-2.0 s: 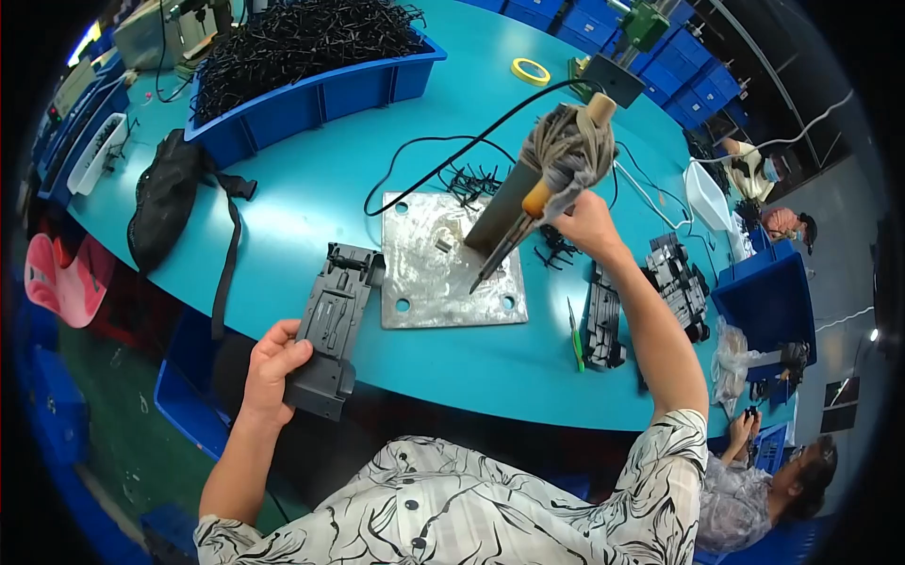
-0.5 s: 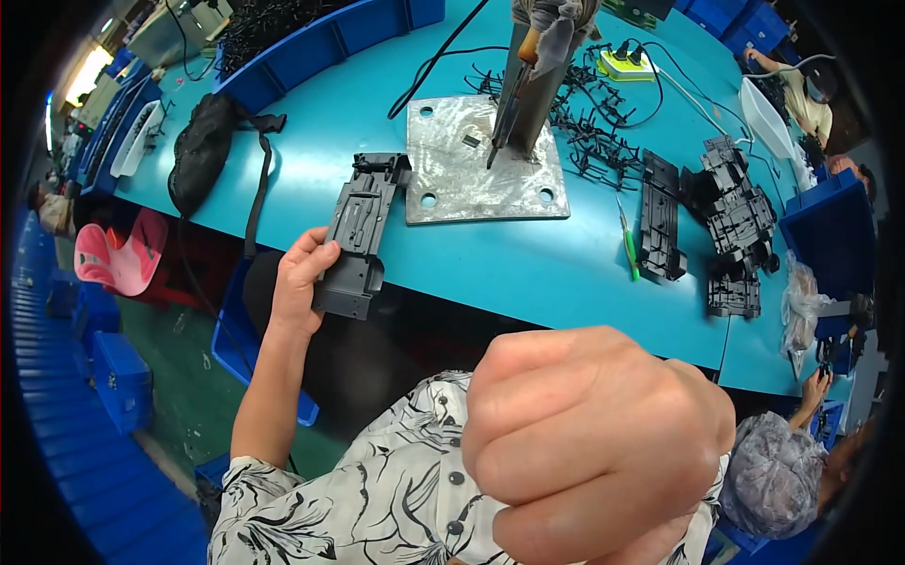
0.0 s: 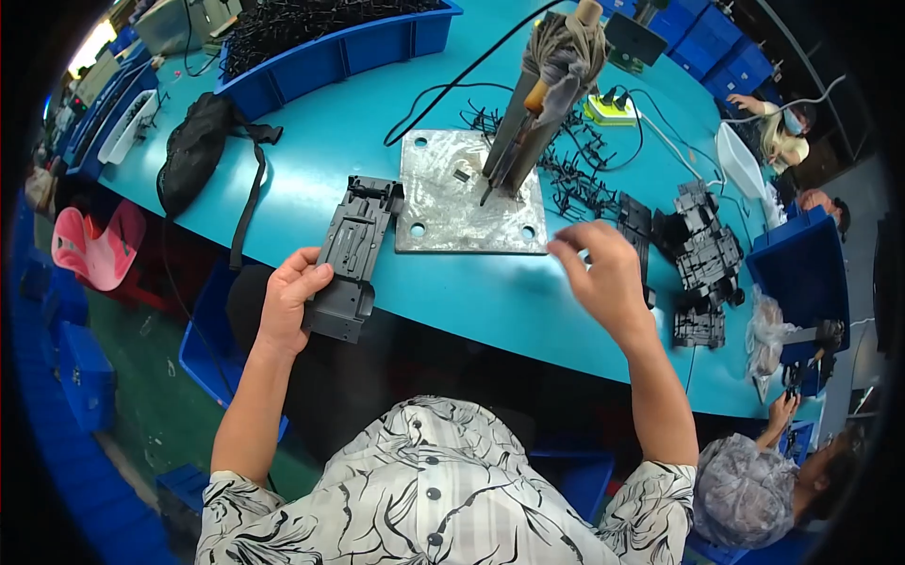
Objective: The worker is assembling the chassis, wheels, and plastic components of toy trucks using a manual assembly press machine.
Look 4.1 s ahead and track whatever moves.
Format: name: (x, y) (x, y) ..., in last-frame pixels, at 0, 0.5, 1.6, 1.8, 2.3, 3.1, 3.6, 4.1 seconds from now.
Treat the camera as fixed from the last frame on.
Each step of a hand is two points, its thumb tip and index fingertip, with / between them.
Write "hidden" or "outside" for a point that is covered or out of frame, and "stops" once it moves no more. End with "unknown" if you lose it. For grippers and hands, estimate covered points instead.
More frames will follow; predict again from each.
black toy truck chassis: (353, 257) (356, 257) (360, 253) (363, 260) (372, 273) (383, 283) (428, 286) (442, 291)
small black branched plastic part: hidden (569, 201) (579, 261) (587, 260) (560, 264) (531, 283) (447, 348) (460, 354)
left hand: (326, 264)/(331, 253) (330, 268)/(334, 255) (328, 261)/(341, 250) (340, 282)/(348, 256) (349, 295)/(356, 281) (367, 311)/(369, 300) (419, 339)/(427, 322) (435, 346)/(440, 327)
right hand: (559, 244)/(565, 239) (573, 206)/(575, 204) (592, 267)/(586, 268) (603, 264)/(597, 266) (602, 293)/(600, 285) (540, 307)/(543, 277) (448, 364)/(467, 331) (447, 374)/(469, 344)

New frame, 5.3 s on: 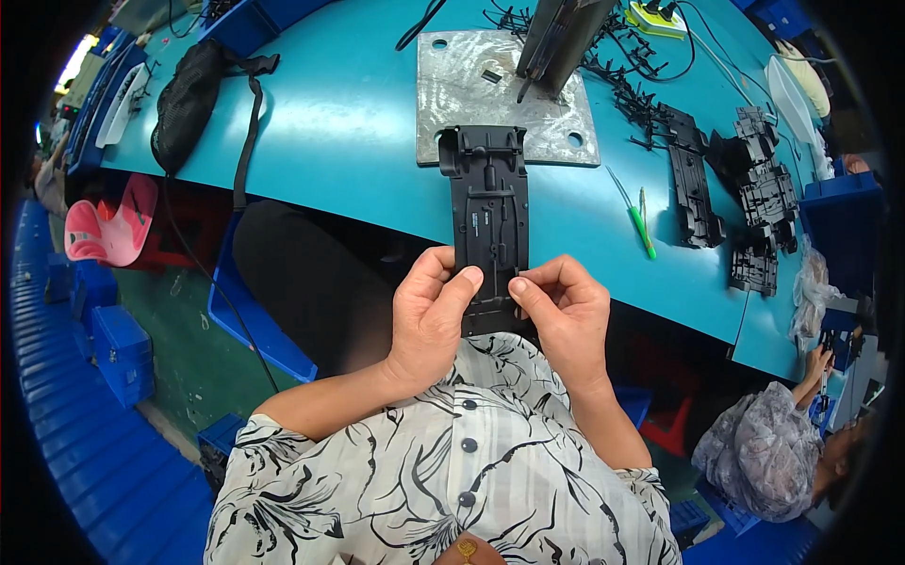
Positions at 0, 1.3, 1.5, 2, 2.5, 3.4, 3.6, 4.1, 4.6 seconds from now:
black toy truck chassis: (489, 226) (568, 242) (586, 236) (597, 227) (598, 228) (589, 228) (592, 225) (599, 225) (586, 238)
small black branched plastic part: (493, 294) (538, 303) (548, 294) (549, 278) (552, 277) hidden hidden hidden (550, 251)
left hand: (473, 272)/(479, 263) (527, 268)/(540, 257) (545, 259)/(557, 248) (532, 252)/(522, 259) (544, 249)/(537, 245) (537, 289)/(555, 268) (538, 294)/(558, 270) (549, 319)/(562, 259) (518, 220)/(537, 223)
right hand: (516, 283)/(523, 284) (564, 296)/(564, 295) (576, 284)/(579, 287) (572, 283)/(576, 279) (582, 281)/(577, 273) (577, 283)/(567, 274) (574, 286)/(567, 276) (598, 278)/(575, 264) (609, 267)/(611, 265)

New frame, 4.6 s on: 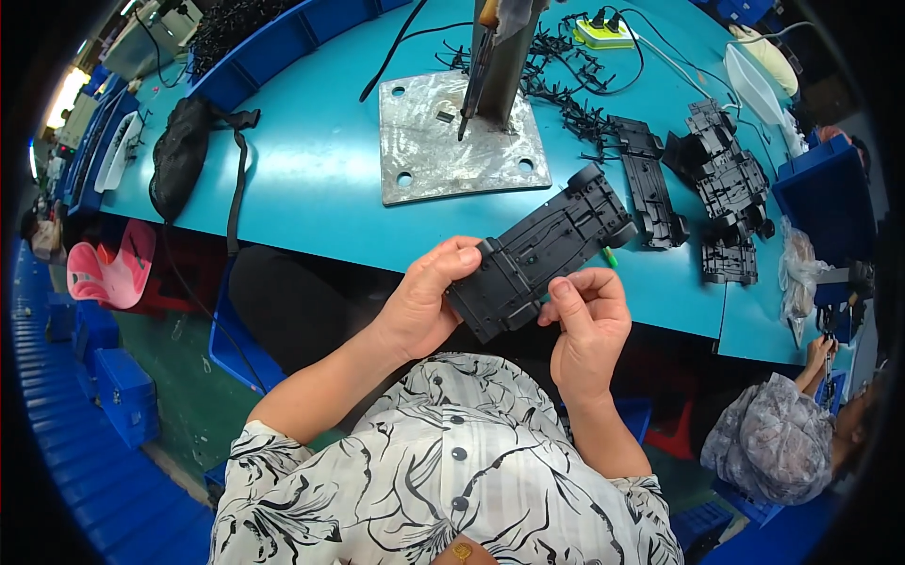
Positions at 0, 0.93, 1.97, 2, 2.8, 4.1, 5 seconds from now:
black toy truck chassis: (539, 254) (513, 215) (503, 159) stops
left hand: (472, 246)/(494, 247) (428, 185)/(469, 204) (424, 121)/(458, 138) stops
right hand: (564, 279)/(568, 277) (526, 231)/(500, 226) (514, 177)/(484, 168) stops

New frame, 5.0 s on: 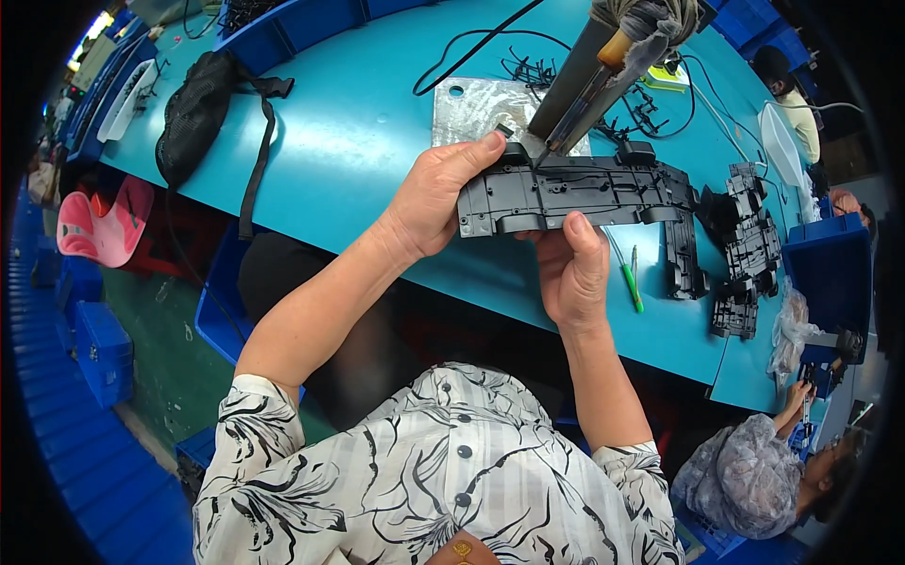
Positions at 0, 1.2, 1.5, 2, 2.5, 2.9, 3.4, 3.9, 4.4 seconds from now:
black toy truck chassis: (561, 194) (551, 178) (550, 179) (550, 178) (550, 178) (550, 177) (552, 177) stops
left hand: (498, 134)/(523, 158) (483, 117)/(505, 141) (483, 116)/(505, 141) (486, 117)/(506, 143) (484, 117)/(506, 144) (485, 116)/(504, 145) (487, 117)/(508, 145) (488, 119)/(508, 141) (487, 109)/(509, 135)

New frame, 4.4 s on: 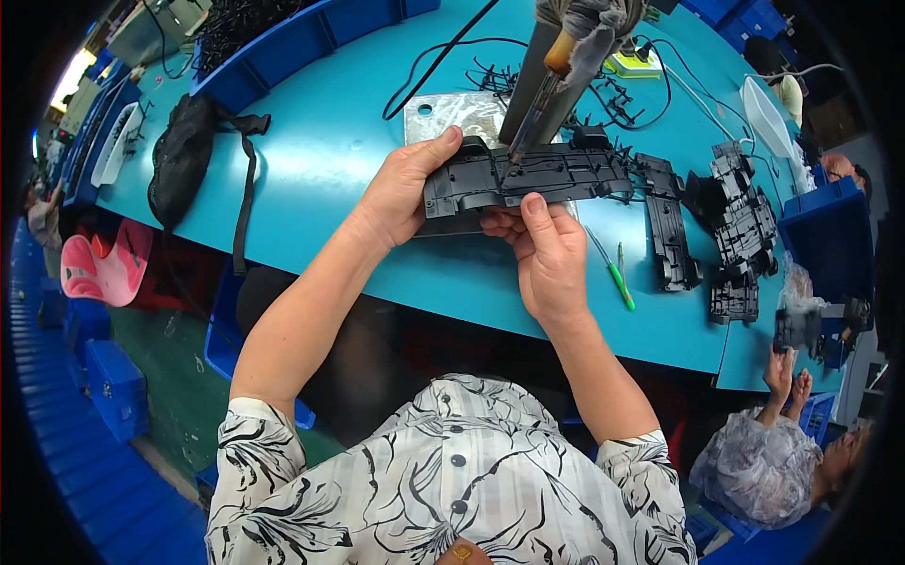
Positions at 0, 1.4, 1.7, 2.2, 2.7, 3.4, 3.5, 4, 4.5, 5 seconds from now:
black toy truck chassis: (526, 178) (526, 171) (525, 171) (525, 170) (526, 170) (527, 171) (525, 179) (549, 270) (548, 321) (500, 311)

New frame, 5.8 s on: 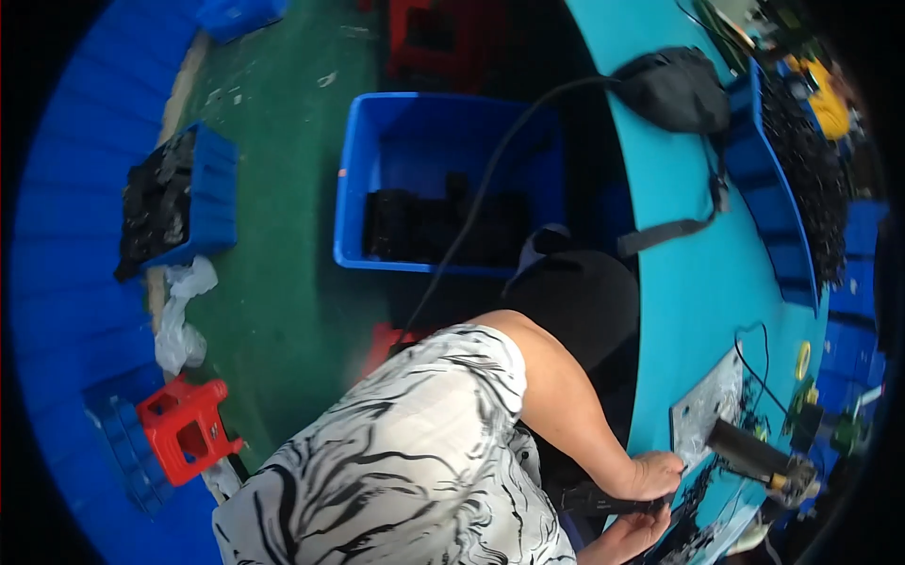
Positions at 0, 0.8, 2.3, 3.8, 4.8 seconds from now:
black toy truck chassis: (611, 500) (640, 486) (636, 480) (642, 472) (642, 490)
left hand: (671, 483)/(666, 481) (659, 483)/(668, 475) (664, 463)/(668, 461) (678, 449)/(680, 443) (679, 455)/(693, 447)
right hand: (664, 512)/(664, 500) (658, 503)/(663, 494) (658, 491)/(660, 489) (672, 478)/(674, 474) (677, 500)/(673, 472)

